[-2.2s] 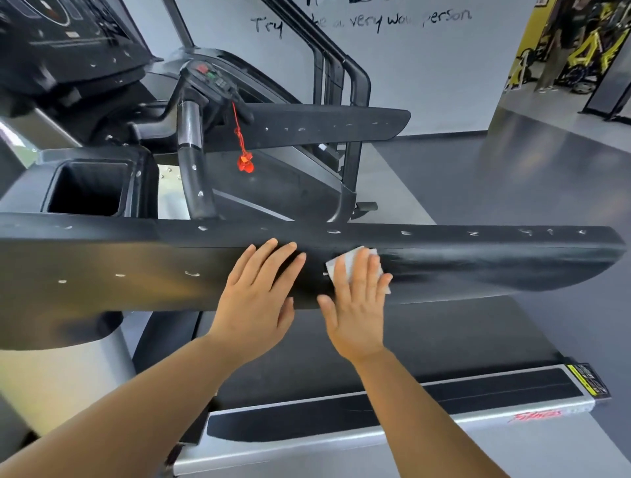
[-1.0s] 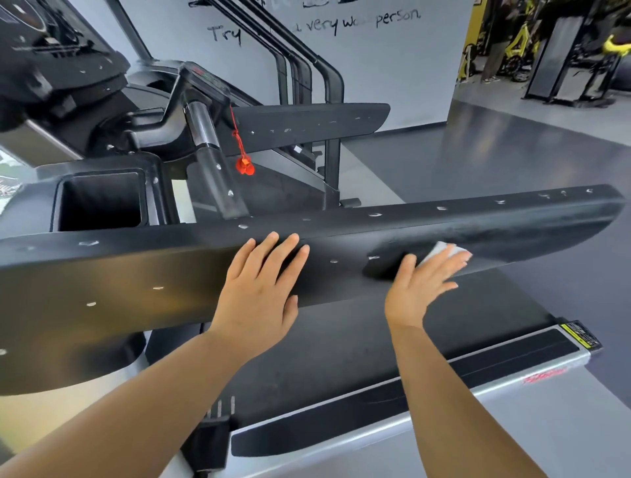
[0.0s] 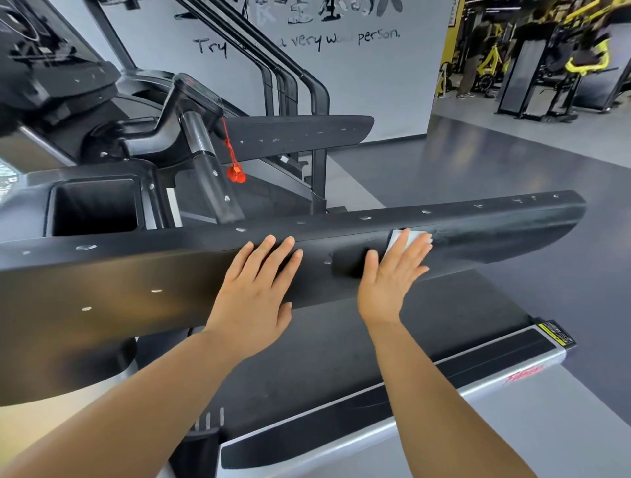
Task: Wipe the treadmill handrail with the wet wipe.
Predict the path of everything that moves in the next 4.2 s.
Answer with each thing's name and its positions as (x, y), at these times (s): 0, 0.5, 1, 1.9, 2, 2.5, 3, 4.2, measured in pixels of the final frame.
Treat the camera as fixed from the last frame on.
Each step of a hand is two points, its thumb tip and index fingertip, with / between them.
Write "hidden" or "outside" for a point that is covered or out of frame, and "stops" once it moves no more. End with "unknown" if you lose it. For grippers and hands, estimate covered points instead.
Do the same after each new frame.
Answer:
white wet wipe: (407, 246) (407, 257) (376, 280) (344, 260) (342, 259) (324, 258) (319, 256) (220, 271)
left hand: (284, 299)/(286, 255) (280, 295)/(285, 251) (247, 300)/(251, 256) (238, 307)/(253, 255) (239, 307)/(253, 255) (203, 300)/(202, 257) (209, 302)/(204, 258) (163, 313)/(166, 263)
right hand: (377, 245)/(406, 228) (381, 259)/(410, 240) (351, 276)/(392, 267) (305, 267)/(334, 239) (300, 260)/(335, 237) (279, 263)/(316, 234) (276, 262)/(315, 238) (179, 291)/(202, 251)

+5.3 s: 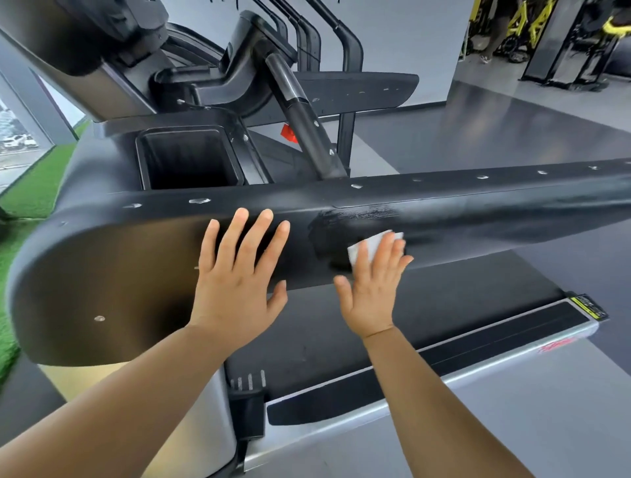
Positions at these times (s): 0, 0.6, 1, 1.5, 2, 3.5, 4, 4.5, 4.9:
white wet wipe: (376, 250) (407, 259) (342, 254) (295, 239) (275, 242) (333, 237) (335, 244) (259, 274) (208, 278)
left hand: (276, 272)/(276, 219) (276, 277)/(273, 221) (260, 273)/(266, 222) (216, 271)/(210, 219) (217, 271)/(213, 221) (178, 286)/(177, 233) (164, 294)/(166, 245) (161, 305)/(163, 257) (144, 304)/(139, 258)
right hand: (344, 265)/(368, 230) (376, 256)/(420, 241) (303, 267)/(331, 231) (252, 259)/(280, 214) (236, 263)/(256, 215) (297, 239)/(335, 218) (301, 246)/(334, 222) (238, 289)/(250, 256) (176, 297)/(193, 259)

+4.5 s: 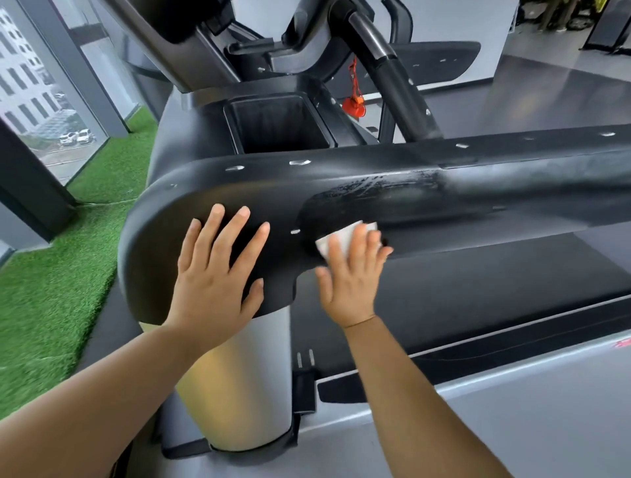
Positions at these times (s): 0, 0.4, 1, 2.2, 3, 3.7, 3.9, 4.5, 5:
white wet wipe: (348, 242) (298, 245) (282, 226) (253, 219) (251, 205) (236, 278) (246, 261) (229, 265) (227, 287)
left hand: (256, 270)/(259, 222) (242, 268)/(239, 222) (219, 256)/(212, 215) (190, 267)/(171, 224) (157, 298)/(137, 257) (172, 297)/(147, 259) (180, 307)/(152, 271) (258, 246)/(220, 249) (246, 264)/(209, 283)
right hand: (327, 257)/(338, 225) (269, 263)/(282, 227) (250, 252)/(255, 208) (233, 255)/(220, 208) (219, 243)/(213, 189) (219, 317)/(202, 275) (235, 298)/(211, 263) (290, 237)/(261, 231) (273, 232)/(249, 235)

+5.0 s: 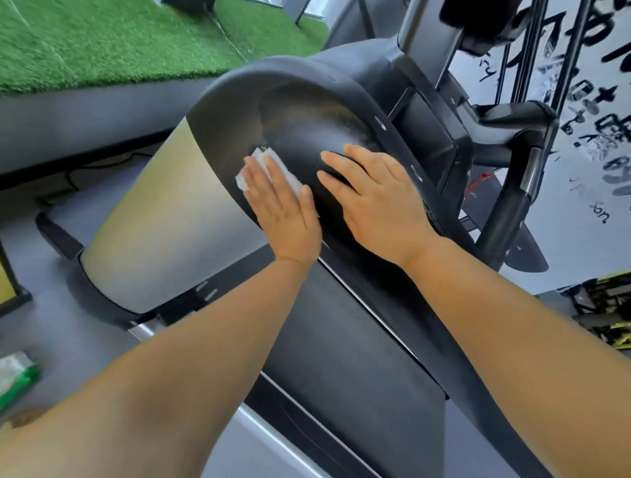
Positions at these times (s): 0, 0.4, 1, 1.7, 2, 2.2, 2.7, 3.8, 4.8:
white wet wipe: (268, 177) (242, 161) (246, 164) (231, 109) (238, 130) (217, 101) (219, 94) (289, 76) (290, 73)
left hand: (299, 181)/(261, 160) (270, 165)/(234, 146) (278, 163)/(237, 144) (259, 110)/(226, 92) (273, 133)/(235, 110) (244, 106)/(213, 85) (246, 96)/(226, 82) (307, 93)/(311, 69) (308, 91)/(310, 67)
right hand: (347, 187)/(328, 168) (342, 176)/(319, 164) (333, 158)/(309, 144) (336, 154)/(313, 126) (327, 149)/(308, 119) (328, 150)/(308, 118) (323, 148)/(304, 114) (336, 155)/(321, 120) (360, 193)/(368, 162)

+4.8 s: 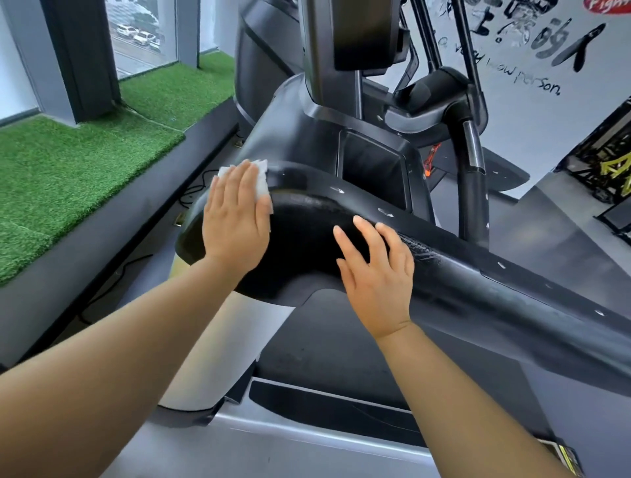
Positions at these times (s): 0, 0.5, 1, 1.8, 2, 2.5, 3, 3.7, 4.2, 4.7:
white wet wipe: (244, 185) (271, 189) (308, 196) (379, 219) (349, 211) (377, 222) (405, 233) (445, 252) (495, 283) (528, 295)
left hand: (266, 194)/(255, 168) (290, 191)/(284, 166) (325, 203)/(314, 175) (395, 239)/(386, 207) (366, 222)/(354, 192) (397, 235)/(382, 205) (425, 249)/(407, 218) (469, 271)/(451, 236) (509, 290)/(504, 268) (526, 271)/(508, 269)
right hand: (348, 248)/(343, 224) (369, 257)/(369, 234) (398, 276)/(398, 247) (447, 294)/(447, 266) (464, 297)/(466, 269) (470, 307)/(471, 276) (500, 316)/(499, 286) (500, 324)/(499, 291) (517, 316)/(524, 284) (549, 285)/(563, 283)

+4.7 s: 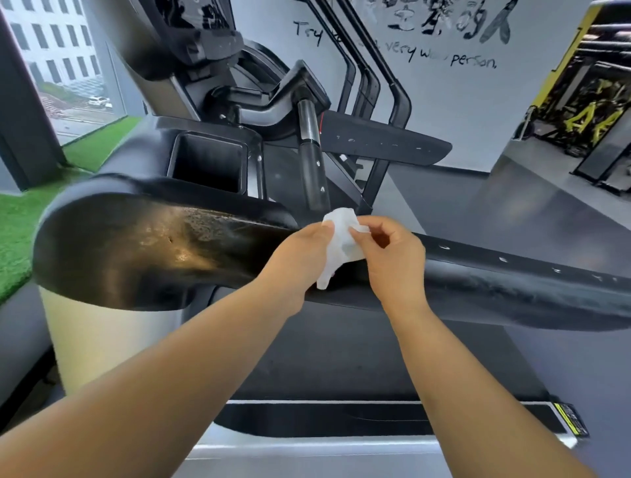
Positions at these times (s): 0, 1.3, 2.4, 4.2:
white wet wipe: (341, 241) (309, 217) (315, 226) (361, 228)
left hand: (331, 219)/(334, 223) (276, 242)/(285, 226) (269, 244)/(282, 226) (311, 251)/(306, 233)
right hand: (355, 227)/(350, 220) (317, 232)/(307, 228) (312, 228)/(310, 233) (358, 230)/(357, 236)

